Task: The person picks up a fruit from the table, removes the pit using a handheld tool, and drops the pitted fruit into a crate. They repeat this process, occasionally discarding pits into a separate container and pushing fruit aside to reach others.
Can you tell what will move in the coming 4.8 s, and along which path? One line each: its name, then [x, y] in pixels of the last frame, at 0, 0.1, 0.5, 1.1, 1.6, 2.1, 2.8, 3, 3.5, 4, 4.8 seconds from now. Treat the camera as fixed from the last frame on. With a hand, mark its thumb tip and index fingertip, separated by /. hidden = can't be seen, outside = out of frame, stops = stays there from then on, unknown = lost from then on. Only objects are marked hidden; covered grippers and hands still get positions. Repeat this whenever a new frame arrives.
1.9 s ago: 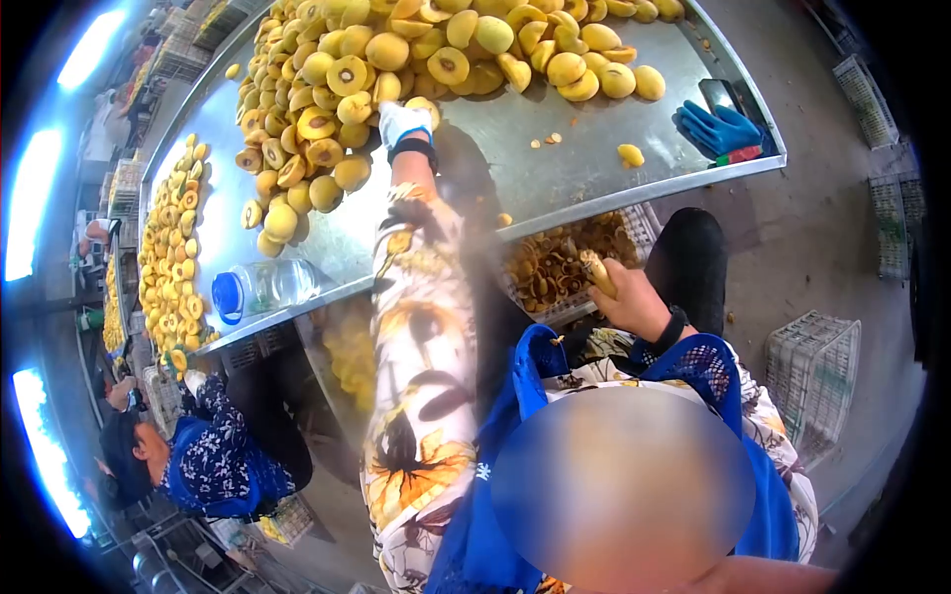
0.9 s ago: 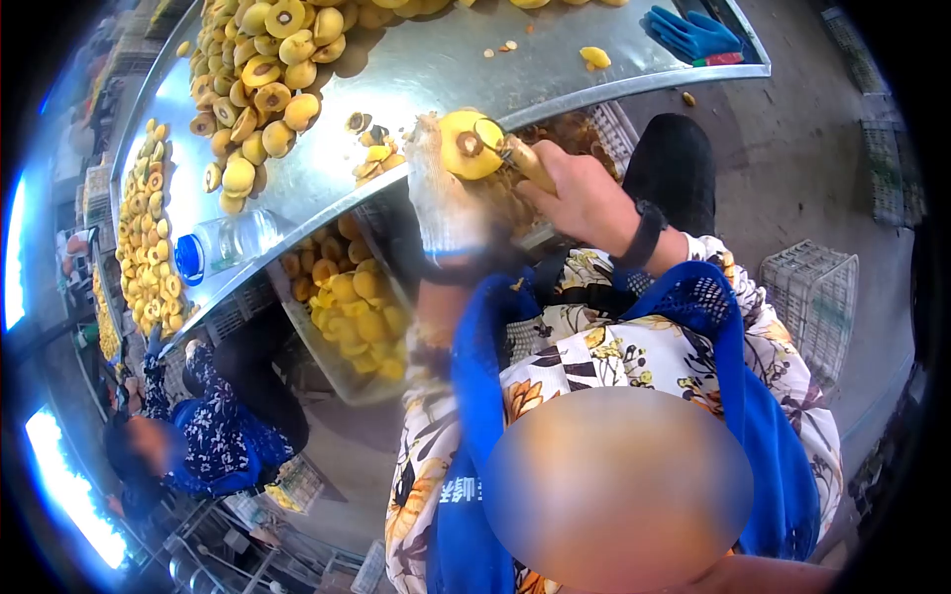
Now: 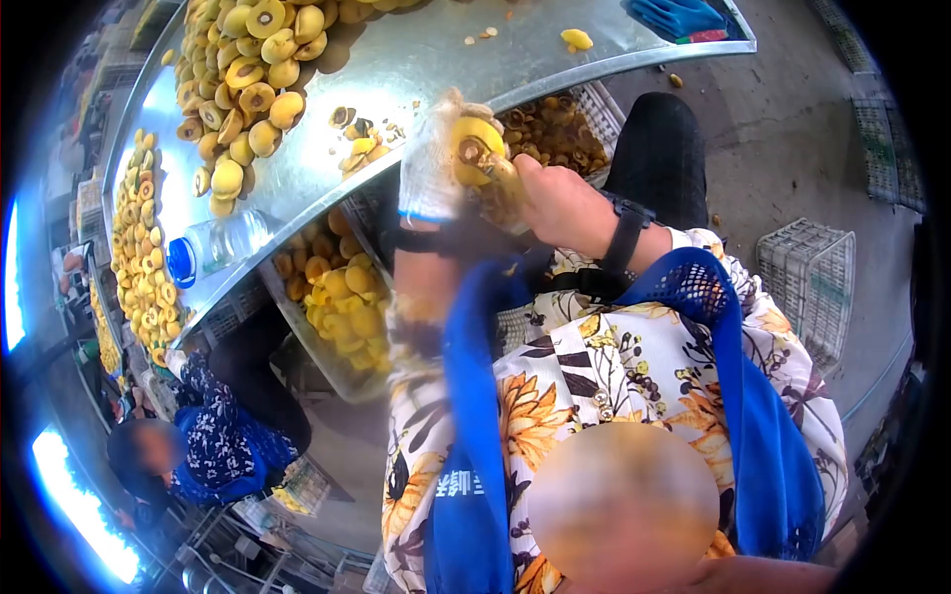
wooden-handled pitting tool: [501, 171] [498, 171] [537, 111] [509, 148] [501, 161] [491, 162] [489, 178] [505, 147] [476, 184] [470, 192] [443, 181]
yellow peach half: [475, 150] [473, 148] [492, 128] [462, 124] [476, 130] [469, 131] [473, 150] [462, 129] [470, 145] [465, 143] [438, 198]
left hand: [444, 94]/[482, 118] [440, 90]/[479, 115] [440, 110]/[482, 91] [412, 113]/[433, 103] [430, 109]/[453, 103] [415, 106]/[449, 101] [405, 110]/[474, 117] [359, 127]/[448, 96] [427, 111]/[452, 119] [421, 116]/[459, 119] [382, 185]/[423, 162]
right hand: [523, 198]/[527, 180] [515, 198]/[521, 179] [513, 138]/[522, 119] [508, 175]/[519, 151] [505, 198]/[521, 178] [492, 194]/[503, 186] [489, 220]/[491, 219] [520, 179]/[504, 185] [474, 230]/[475, 224] [472, 240]/[463, 232] [435, 217]/[434, 173]

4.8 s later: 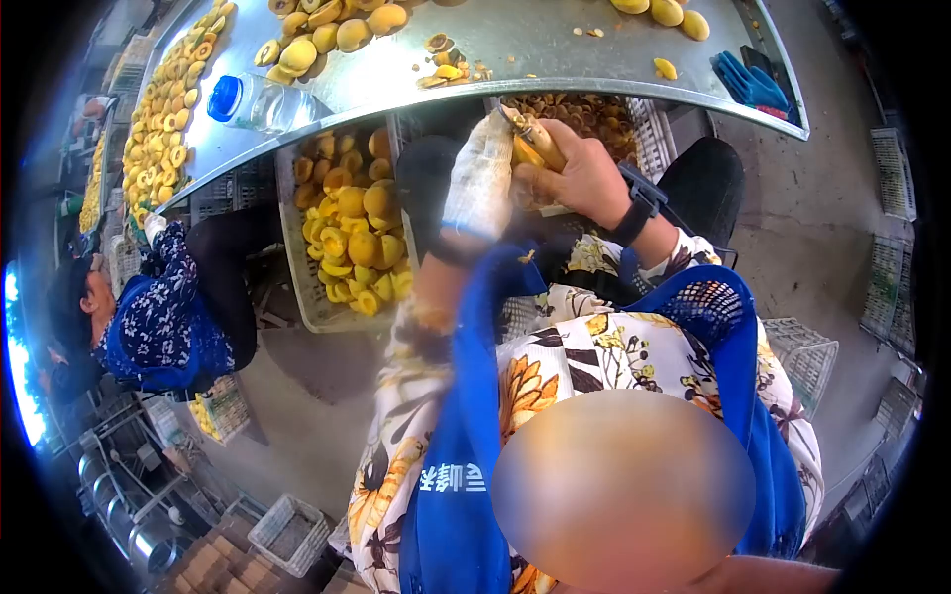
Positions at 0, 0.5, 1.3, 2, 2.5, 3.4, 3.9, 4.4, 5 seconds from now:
wooden-handled pitting tool: [536, 138] [521, 133] [495, 187] [445, 195] [429, 186] [451, 170] [438, 176] [467, 209] [477, 225]
yellow peach half: [526, 151] [395, 154] hidden hidden hidden hidden hidden hidden hidden
left hand: [484, 112]/[524, 114] [385, 142]/[376, 128] [360, 239]/[330, 204] [277, 165]/[275, 162] [336, 175]/[320, 176] [343, 180]/[331, 182] [344, 182]/[334, 186] [343, 223]/[335, 216] [339, 247]/[340, 241]
right hand: [516, 166]/[529, 129] [500, 161]/[499, 144] [479, 214]/[485, 207] [430, 218]/[436, 212] [411, 210]/[421, 196] [431, 194]/[442, 187] [415, 199]/[433, 187] [447, 230]/[459, 217] [460, 246]/[468, 234]

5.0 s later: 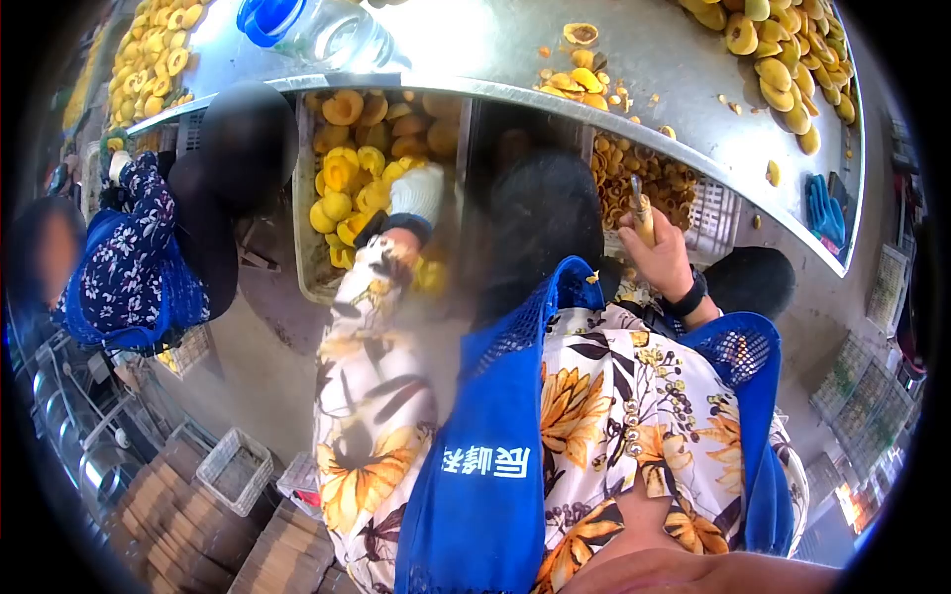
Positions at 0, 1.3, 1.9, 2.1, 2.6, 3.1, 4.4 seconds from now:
wooden-handled pitting tool: [642, 217] [626, 215] [628, 208] [611, 204] [626, 209] [623, 227] hidden
left hand: [426, 182]/[427, 175] [441, 194]/[435, 181] [440, 200]/[436, 194] [444, 192]/[440, 189] [427, 245]/[413, 224] [457, 238]/[434, 221] [443, 277]/[428, 261]
right hand: [623, 231]/[629, 221] [607, 231]/[614, 216] [609, 223]/[614, 204] [598, 217]/[603, 196] [617, 217]/[625, 199] [622, 243]/[628, 229] [745, 117]/[748, 94]

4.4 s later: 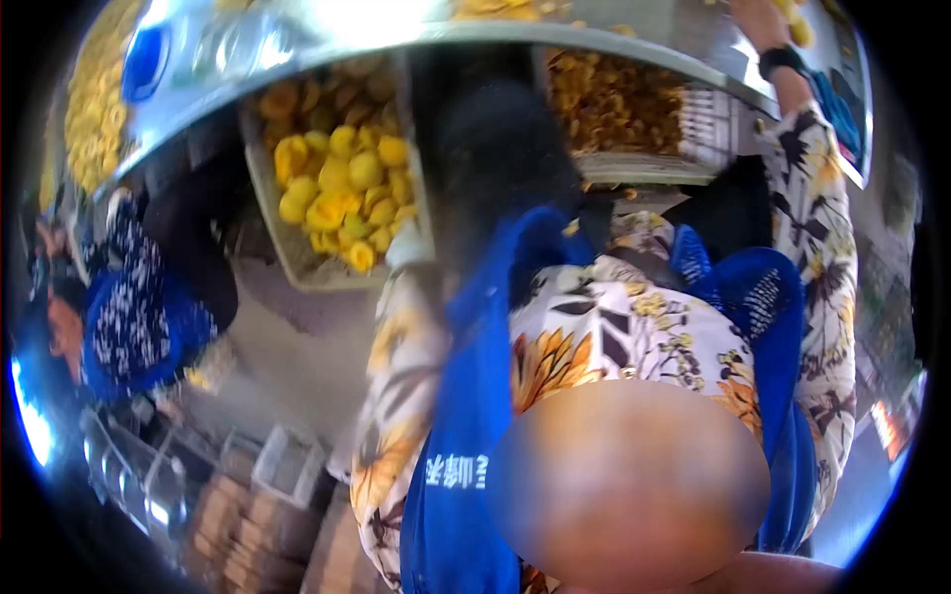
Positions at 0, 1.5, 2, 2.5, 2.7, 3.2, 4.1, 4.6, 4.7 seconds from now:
wooden-handled pitting tool: hidden [692, 122] [706, 107] [636, 121] [633, 117] [632, 129] [604, 139] [614, 133] [656, 134]
yellow peach half: hidden [644, 76] [664, 127] [616, 84] [620, 87] [617, 98] [613, 98] [599, 83] [575, 100]
left hand: [425, 249]/[407, 235] [596, 16]/[628, 21] [646, 41]/[661, 58] [607, 35]/[628, 41] [606, 32]/[629, 42] [604, 27]/[626, 43] [595, 51]/[609, 65] [551, 46]/[585, 55] [517, 66]/[563, 70]
right hand: [722, 3]/outside [673, 139]/[691, 115] [678, 133]/[676, 90] [630, 148]/[641, 119] [630, 146]/[644, 123] [636, 163]/[648, 151] [601, 167]/[603, 146] [606, 170]/[594, 159] [656, 164]/[639, 153]

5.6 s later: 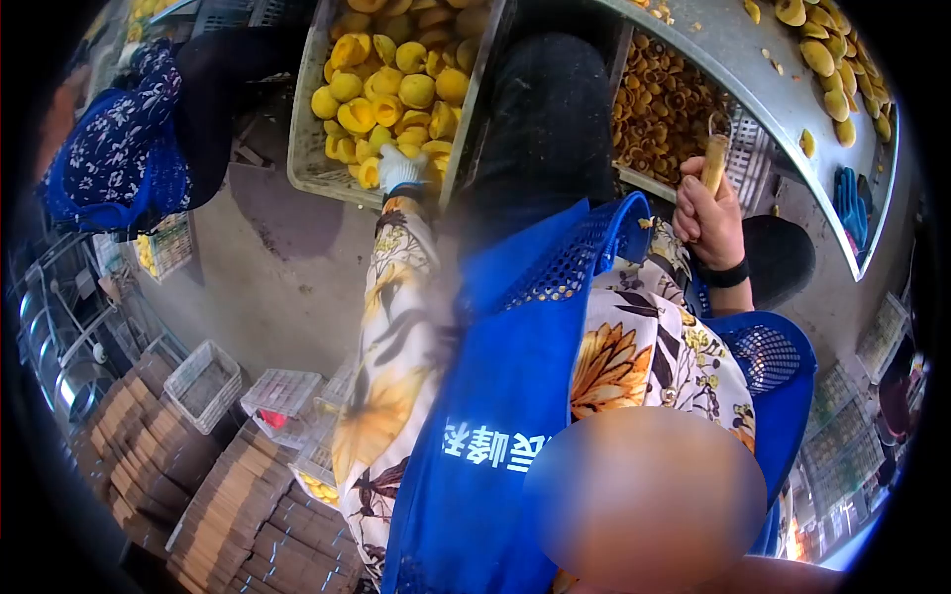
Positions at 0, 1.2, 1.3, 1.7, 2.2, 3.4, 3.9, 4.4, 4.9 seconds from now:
wooden-handled pitting tool: [715, 159] [872, 137] hidden hidden hidden hidden [773, 420] [743, 414] [730, 396]
large pile of peach halves: [835, 56] [835, 56] [835, 56] hidden hidden hidden [869, 460] stops
left hand: [426, 150]/[388, 151] [486, 81]/[477, 77] outside unknown
right hand: [689, 177]/[685, 167] [863, 151]/[872, 137] unknown

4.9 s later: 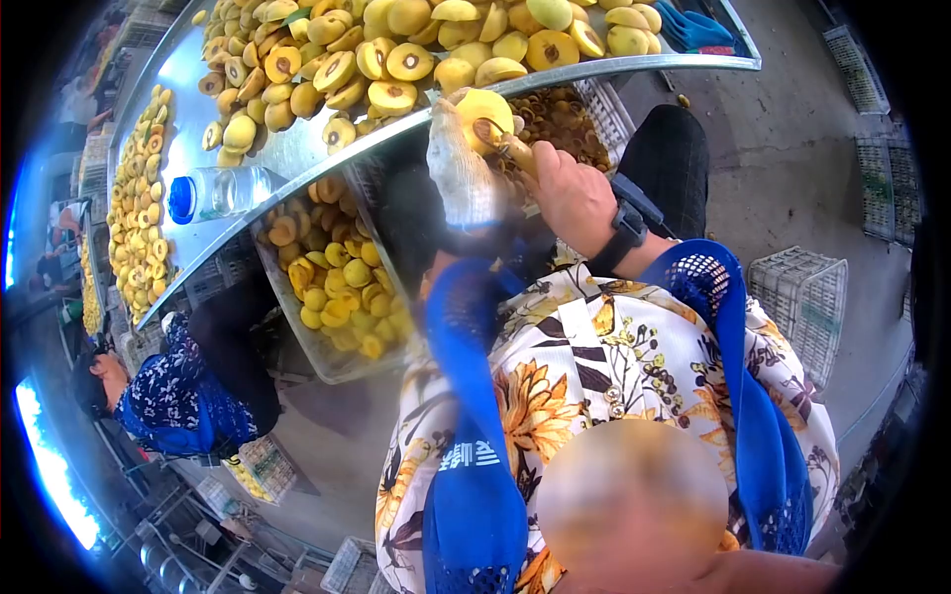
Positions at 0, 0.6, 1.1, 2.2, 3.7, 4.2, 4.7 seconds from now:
wooden-handled pitting tool: [514, 151] [516, 162] [509, 172] [534, 171] [490, 115] [496, 144] [494, 166]
small yellow peach half: [339, 134] [339, 134] [339, 134] [339, 134] [472, 140] [475, 127] [476, 153]
left hand: [431, 108]/[473, 95] [446, 109]/[477, 105] [448, 105]/[474, 110] [463, 126]/[453, 134] [423, 117]/[462, 107] [445, 113]/[452, 105] [455, 112]/[478, 118]
right hand: [530, 180]/[541, 162] [532, 193]/[543, 179] [525, 194]/[532, 181] [536, 190]/[549, 181] [484, 132]/[493, 125] [505, 169]/[520, 157] [505, 191]/[516, 178]

